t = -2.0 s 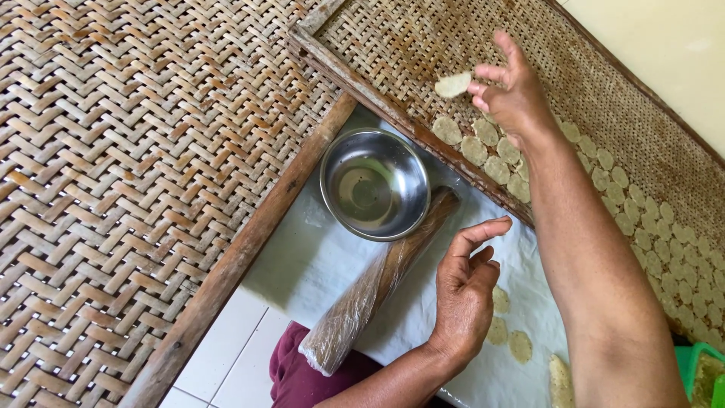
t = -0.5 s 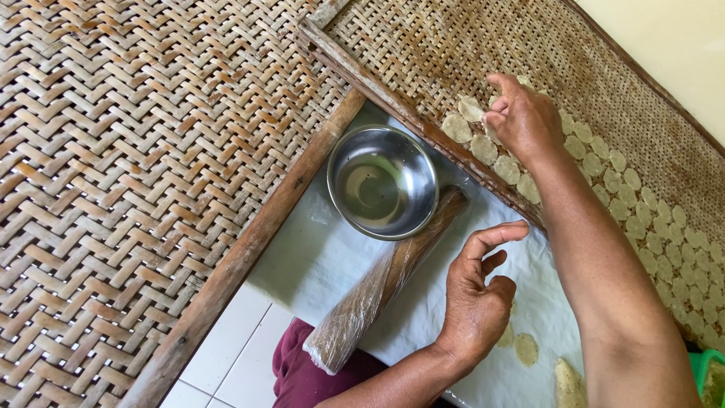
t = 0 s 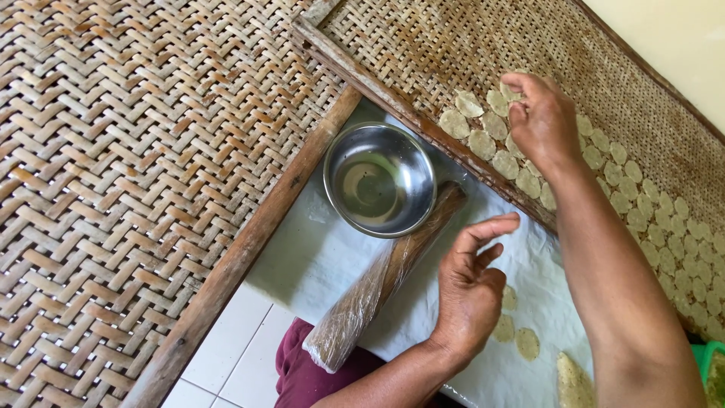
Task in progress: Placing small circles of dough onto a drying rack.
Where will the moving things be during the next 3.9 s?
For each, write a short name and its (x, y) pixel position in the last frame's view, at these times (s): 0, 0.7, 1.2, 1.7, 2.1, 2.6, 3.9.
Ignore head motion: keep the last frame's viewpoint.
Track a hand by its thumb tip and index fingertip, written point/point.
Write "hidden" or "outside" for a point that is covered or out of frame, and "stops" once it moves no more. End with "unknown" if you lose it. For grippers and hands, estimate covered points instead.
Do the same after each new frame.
small flat dough circle: (527, 343) (527, 343) (530, 324) (529, 319) (533, 323) (560, 244) (476, 78)
left hand: (494, 281)/(514, 230) (486, 233)/(480, 202) (491, 236)/(486, 206) (492, 237)/(487, 206) (489, 241)/(486, 207) (495, 239)/(492, 209) (495, 250)/(501, 212)
right hand: (511, 108)/(502, 82) (564, 338)/(569, 332) (528, 345)/(540, 333) (542, 327)/(542, 305) (557, 321)/(546, 305) (584, 239)/(572, 222) (492, 77)/(493, 65)

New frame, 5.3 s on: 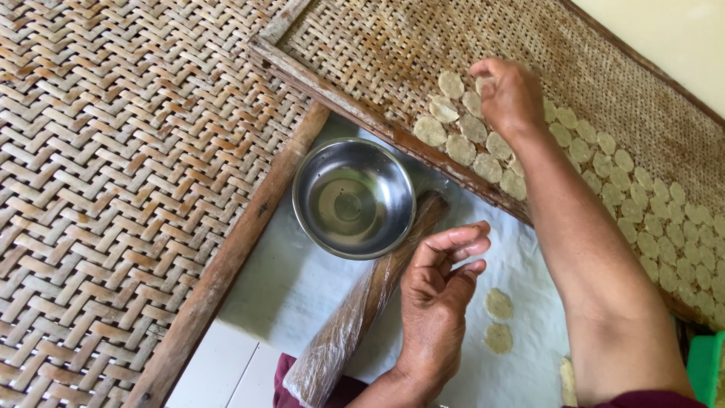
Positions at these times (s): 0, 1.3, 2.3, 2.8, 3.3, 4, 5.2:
small flat dough circle: (498, 338) (498, 323) (525, 300) (461, 52) (455, 56) (456, 62) (452, 55)
left hand: (470, 280)/(474, 236) (451, 254)/(441, 217) (460, 256)/(449, 222) (461, 272)/(458, 233) (466, 264)/(464, 230) (466, 267)/(467, 228) (429, 235)/(420, 204)
right hand: (483, 88)/(472, 76) (502, 336)/(504, 320) (551, 299)/(539, 279) (481, 57)/(477, 34) (476, 56)/(475, 40) (478, 67)/(475, 43) (507, 203)/(511, 189)

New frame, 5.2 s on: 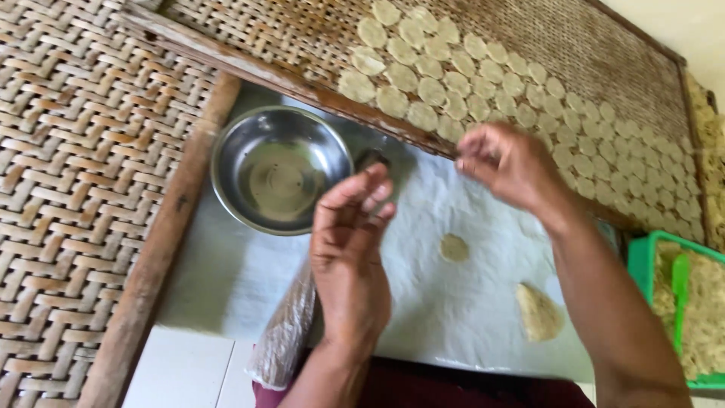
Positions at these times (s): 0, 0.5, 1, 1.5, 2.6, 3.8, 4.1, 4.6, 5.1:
small flat dough circle: (453, 247) (444, 248) (448, 246) (480, 191) outside outside stops
left hand: (378, 213)/(363, 182) (369, 213)/(352, 176) (376, 215)/(358, 178) (382, 214)/(368, 179) (420, 236)/(420, 202) (420, 235)/(421, 196) (419, 236)/(422, 196) (422, 236)/(424, 193) (426, 238)/(429, 194)
right hand: (459, 165)/(462, 150) (444, 269)/(451, 254) (461, 248)/(458, 229) (507, 185)/(499, 171) outside (438, 8)/outside (441, 9)/outside (451, 15)/outside (450, 23)/outside

